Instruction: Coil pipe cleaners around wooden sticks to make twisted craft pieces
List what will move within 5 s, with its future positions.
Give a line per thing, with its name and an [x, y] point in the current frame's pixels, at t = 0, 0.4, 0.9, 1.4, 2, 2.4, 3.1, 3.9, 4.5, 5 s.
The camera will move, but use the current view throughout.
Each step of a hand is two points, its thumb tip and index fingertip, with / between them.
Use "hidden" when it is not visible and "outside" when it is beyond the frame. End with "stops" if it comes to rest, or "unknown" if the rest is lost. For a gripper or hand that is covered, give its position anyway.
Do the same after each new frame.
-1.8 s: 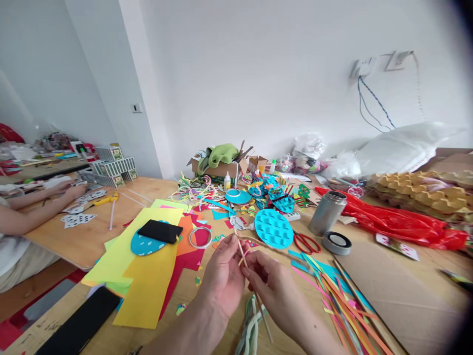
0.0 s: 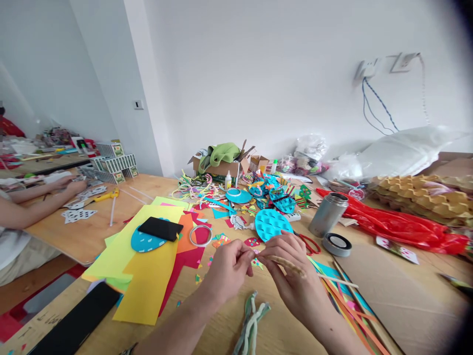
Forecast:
thin wooden stick: [307, 273] [310, 272] [307, 272] [283, 246] [295, 251] [320, 263] [293, 237] [298, 237] [298, 237] [302, 242]
tan pipe cleaner: [283, 262] [269, 308] [263, 304] [258, 282] [267, 283] [253, 253] [272, 286] [258, 257] stops
left hand: [255, 250]/[253, 262] [253, 250]/[244, 264] [256, 255]/[252, 260] [243, 239]/[246, 245] [250, 246]/[249, 257] [250, 242]/[249, 257] [253, 252]/[259, 251] [257, 255]/[260, 262] [258, 265]/[260, 250] [251, 255]/[259, 259]
right hand: [265, 256]/[258, 264] [261, 268]/[248, 272] [265, 265]/[247, 265] [256, 252]/[243, 268] [254, 253]/[251, 259] [257, 258]/[252, 257] [257, 248]/[256, 257] [259, 257]/[257, 260] stops

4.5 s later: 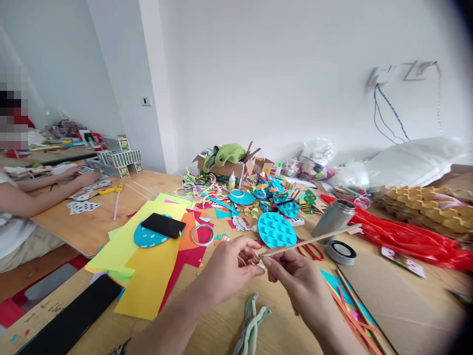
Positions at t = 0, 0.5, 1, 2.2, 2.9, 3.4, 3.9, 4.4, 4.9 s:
thin wooden stick: [305, 243] [309, 248] [308, 250] [299, 249] [300, 250] [298, 250] [297, 251] [301, 257] [300, 253]
left hand: [263, 268]/[265, 253] [255, 257]/[263, 262] [259, 267]/[262, 281] [257, 258]/[262, 261] [264, 268]/[265, 262] [253, 259]/[265, 259] [257, 260]/[262, 262] [253, 262]/[262, 266] [260, 267]/[267, 277]
right hand: [263, 258]/[261, 263] [264, 260]/[262, 263] [264, 267]/[264, 273] [263, 260]/[264, 266] [264, 260]/[263, 266] [259, 265]/[256, 265] [262, 262]/[260, 265] stops

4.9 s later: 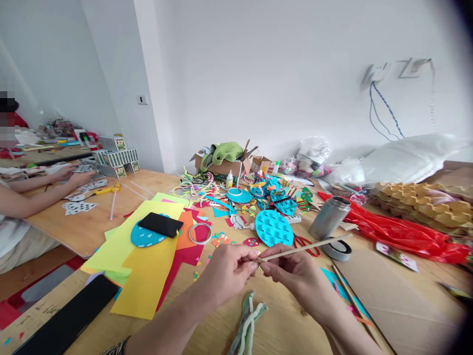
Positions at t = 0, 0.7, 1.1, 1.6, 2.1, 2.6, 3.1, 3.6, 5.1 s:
thin wooden stick: [296, 249] [290, 247] [289, 247] [292, 249] [289, 245] [291, 246] [290, 247] [290, 241] [288, 243]
left hand: [256, 264]/[263, 274] [252, 260]/[265, 263] [256, 260]/[264, 268] [261, 267]/[263, 250] [252, 255]/[261, 254] [262, 261]/[260, 270] [258, 259]/[267, 257] [259, 257]/[264, 262] [259, 258]/[261, 269]

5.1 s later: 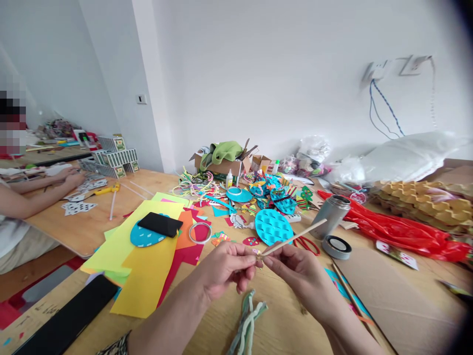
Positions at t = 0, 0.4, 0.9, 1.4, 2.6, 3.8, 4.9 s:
thin wooden stick: [287, 242] [289, 244] [286, 240] [283, 240] [282, 240] [272, 228] [262, 226]
tan pipe cleaner: [259, 257] [259, 253] [259, 254] [259, 256] [257, 257] [254, 251] [250, 247]
left hand: [258, 258]/[261, 268] [253, 257]/[263, 258] [261, 255]/[265, 268] [260, 259]/[262, 251] [267, 261]/[264, 253] [258, 249]/[253, 256] [253, 242]/[246, 253]
right hand: [263, 259]/[261, 263] [261, 253]/[258, 260] [264, 255]/[259, 258] [263, 255]/[262, 262] [264, 254]/[263, 264] [263, 249]/[261, 256] [257, 243]/[256, 252]

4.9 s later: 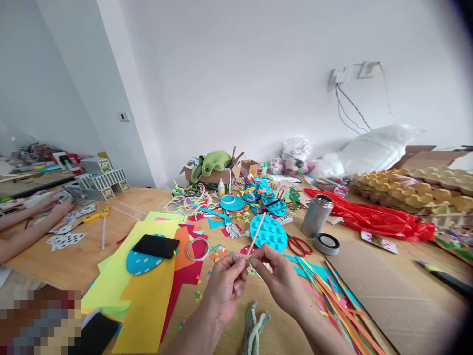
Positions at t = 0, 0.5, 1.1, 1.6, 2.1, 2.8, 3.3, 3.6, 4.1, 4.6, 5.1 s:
thin wooden stick: [255, 238] [246, 228] [254, 224] [271, 219] [271, 221] [273, 222] [269, 222] [242, 219] [254, 223] [272, 233] [302, 234]
tan pipe cleaner: [246, 261] [240, 252] [246, 248] [262, 244] [262, 246] [263, 250] [258, 266] [246, 257] [251, 261] [262, 279] [262, 286]
left hand: [248, 257]/[243, 267] [241, 252]/[237, 261] [248, 246]/[243, 259] [263, 240]/[261, 255] [263, 241]/[259, 256] [265, 244]/[260, 259] [263, 244]/[266, 251] [248, 234]/[250, 242] [256, 239]/[257, 248] [271, 252]/[276, 268] [275, 261]/[279, 278]
right hand: [252, 256]/[253, 265] [242, 248]/[244, 256] [247, 243]/[248, 254] [259, 235]/[265, 250] [259, 235]/[266, 252] [258, 239]/[267, 255] [267, 230]/[269, 247] [250, 242]/[249, 258] [263, 234]/[263, 246] [267, 234]/[271, 251] [305, 221]/[304, 231]

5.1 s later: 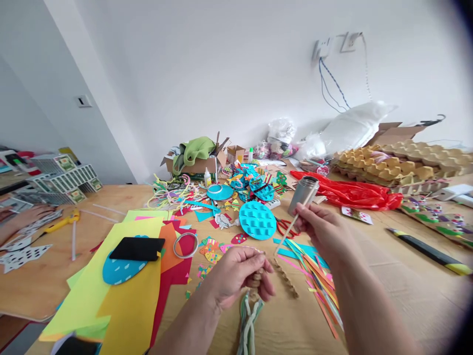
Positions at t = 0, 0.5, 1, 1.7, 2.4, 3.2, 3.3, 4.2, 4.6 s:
thin wooden stick: [293, 221] [269, 297] [256, 299] stops
tan pipe cleaner: [255, 284] [224, 236] [235, 241] [235, 243] [231, 248] [230, 247] [229, 248] [227, 248] [228, 252]
left hand: [267, 255]/[272, 271] [222, 218]/[229, 225] [231, 223]/[238, 228] [234, 225]/[238, 229] [232, 224]/[235, 230] [229, 223]/[232, 228] [227, 221]/[230, 225] [226, 222]/[231, 228] [227, 224]/[232, 229]
right hand: [296, 207]/[295, 218] [267, 293]/[282, 296] [237, 252]/[239, 262] [233, 253]/[239, 261] [229, 269]/[240, 278] [233, 257]/[241, 275] [237, 249]/[240, 269] [228, 264]/[233, 277] [231, 271]/[236, 285]

